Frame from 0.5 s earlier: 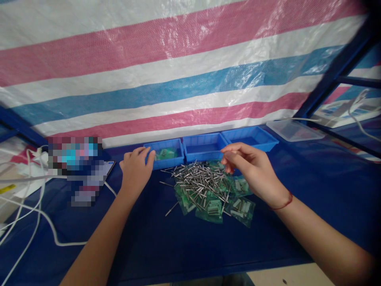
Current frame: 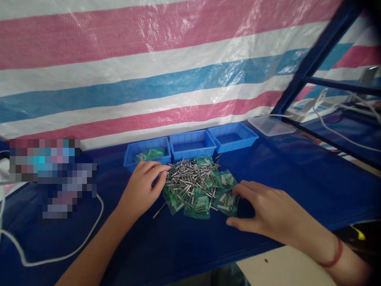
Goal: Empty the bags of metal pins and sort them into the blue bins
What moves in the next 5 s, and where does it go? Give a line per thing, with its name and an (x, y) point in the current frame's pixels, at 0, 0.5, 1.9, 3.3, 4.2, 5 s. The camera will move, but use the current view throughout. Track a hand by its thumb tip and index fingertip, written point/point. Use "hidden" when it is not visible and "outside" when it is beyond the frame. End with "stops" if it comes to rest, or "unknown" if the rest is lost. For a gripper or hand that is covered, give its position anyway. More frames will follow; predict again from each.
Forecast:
small green bag of metal pins: (226, 203) (222, 180) (177, 170) (151, 154) hidden hidden
small green bag of metal pins: (226, 180) (226, 180) (226, 180) (226, 180) (220, 172) (192, 173)
left hand: (165, 174)/(170, 170) (174, 181)/(179, 175) (167, 173)/(168, 168) (143, 151)/(142, 145) (180, 178)/(183, 175) (185, 176)/(186, 185)
right hand: (229, 215)/(235, 197) (231, 181)/(238, 191) (186, 167)/(185, 166) (217, 157)/(216, 160) (225, 175)/(217, 169) (199, 167)/(199, 171)

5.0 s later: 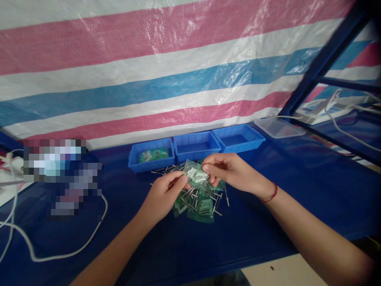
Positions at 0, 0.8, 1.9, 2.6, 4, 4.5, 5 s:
small green bag of metal pins: (196, 175) (191, 168) (162, 147) hidden hidden hidden hidden
small green bag of metal pins: (208, 165) (208, 165) (208, 165) (207, 164) (220, 139) (199, 151) (190, 166)
left hand: (189, 178)/(190, 187) (184, 176)/(181, 161) (155, 149)/(156, 147) (190, 182)/(195, 181) (187, 156)/(186, 156) (177, 162)/(177, 153) (179, 168)/(180, 174)
right hand: (204, 169)/(203, 173) (202, 168)/(200, 160) (213, 156)/(210, 155) (215, 162)/(218, 166) (228, 137)/(231, 130) (209, 156)/(212, 153) (201, 164)/(200, 168)

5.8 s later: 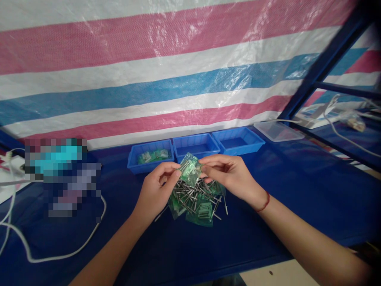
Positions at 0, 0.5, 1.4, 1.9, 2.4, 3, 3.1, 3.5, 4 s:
small green bag of metal pins: (190, 169) (143, 150) (147, 156) hidden hidden hidden hidden hidden hidden
small green bag of metal pins: (218, 186) (218, 186) (218, 186) (219, 185) (217, 162) (195, 170) (195, 170) (191, 170) (190, 167)
left hand: (181, 174)/(182, 169) (135, 151)/(135, 147) (193, 194)/(196, 180) (192, 193)/(197, 185) (191, 187)/(193, 177) (185, 177)/(186, 180) (185, 175)/(186, 174) (183, 174)/(180, 171) (178, 172)/(180, 171)
right hand: (201, 170)/(198, 165) (213, 155)/(208, 152) (225, 177)/(223, 178) (221, 176)/(226, 181) (223, 151)/(227, 155) (204, 165)/(204, 167) (205, 164)/(203, 164) (202, 170)/(201, 164) (205, 166)/(202, 157)

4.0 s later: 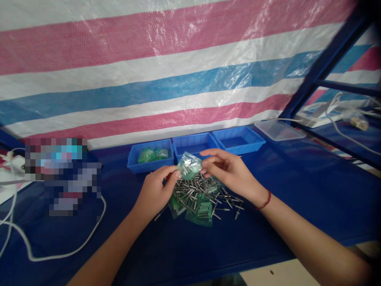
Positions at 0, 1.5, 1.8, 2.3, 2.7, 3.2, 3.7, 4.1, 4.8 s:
small green bag of metal pins: (189, 166) (153, 155) hidden hidden hidden hidden hidden hidden hidden
small green bag of metal pins: (212, 186) (212, 186) (212, 186) (218, 178) (202, 172) (194, 170) (193, 171) (192, 171) (153, 155)
left hand: (177, 172)/(179, 170) (186, 196)/(182, 194) (208, 235)/(203, 217) (207, 229)/(204, 213) (196, 189)/(194, 183) (185, 179)/(187, 185) (180, 171)/(185, 170) (183, 174)/(186, 176) (139, 157)/(140, 155)
right hand: (204, 165)/(201, 157) (219, 178)/(219, 179) (218, 176)/(211, 173) (219, 163)/(219, 167) (210, 158)/(210, 157) (202, 164)/(201, 163) (206, 168)/(205, 170) (203, 170)/(203, 162) (213, 166)/(211, 168)

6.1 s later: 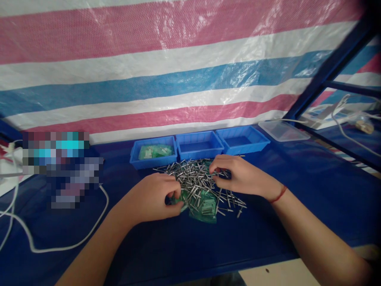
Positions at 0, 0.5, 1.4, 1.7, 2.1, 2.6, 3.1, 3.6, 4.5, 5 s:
small green bag of metal pins: (204, 207) (202, 206) (203, 172) (197, 170) (198, 169) (197, 168) (155, 149) (159, 150) hidden hidden
small green bag of metal pins: (180, 196) (180, 196) (180, 196) (180, 196) (180, 196) (180, 196) (180, 196) (180, 196) (173, 197) (186, 174)
left hand: (182, 203)/(176, 203) (195, 221)/(186, 212) (194, 184)/(193, 183) (187, 173)/(189, 179) (183, 167)/(187, 169) (185, 172)/(186, 171) (148, 147)/(144, 139) (171, 177)/(164, 183) (174, 180)/(169, 191) (182, 178)/(177, 181)
right hand: (216, 182)/(213, 181) (214, 215)/(214, 213) (213, 168)/(211, 169) (210, 170)/(208, 172) (211, 162)/(204, 165) (211, 162)/(210, 153) (226, 149)/(226, 140) (206, 187)/(203, 189) (184, 203)/(181, 205) (198, 170)/(198, 168)

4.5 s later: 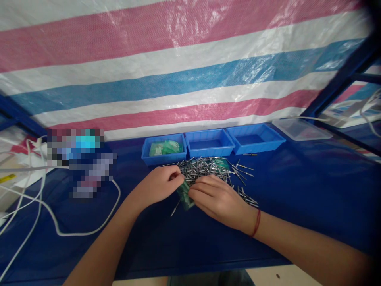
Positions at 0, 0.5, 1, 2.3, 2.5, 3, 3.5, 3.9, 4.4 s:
small green bag of metal pins: (185, 191) (197, 169) (199, 166) (198, 163) (166, 141) (167, 147) hidden hidden hidden
small green bag of metal pins: (187, 202) (187, 202) (187, 202) (187, 202) (187, 202) (187, 202) (180, 193) (180, 193) (202, 164)
left hand: (184, 176)/(179, 186) (193, 173)/(187, 177) (191, 168)/(186, 176) (185, 163)/(187, 161) (158, 146)/(155, 140) (154, 147)/(152, 144) (172, 155)/(175, 153) (178, 158)/(181, 157) (193, 168)/(195, 172)
right hand: (194, 198)/(191, 200) (209, 166)/(208, 164) (210, 163)/(210, 167) (213, 165)/(211, 158) (216, 161)/(213, 155) (196, 214)/(193, 200) (188, 205)/(184, 204) (188, 203)/(185, 205) (214, 162)/(210, 164)

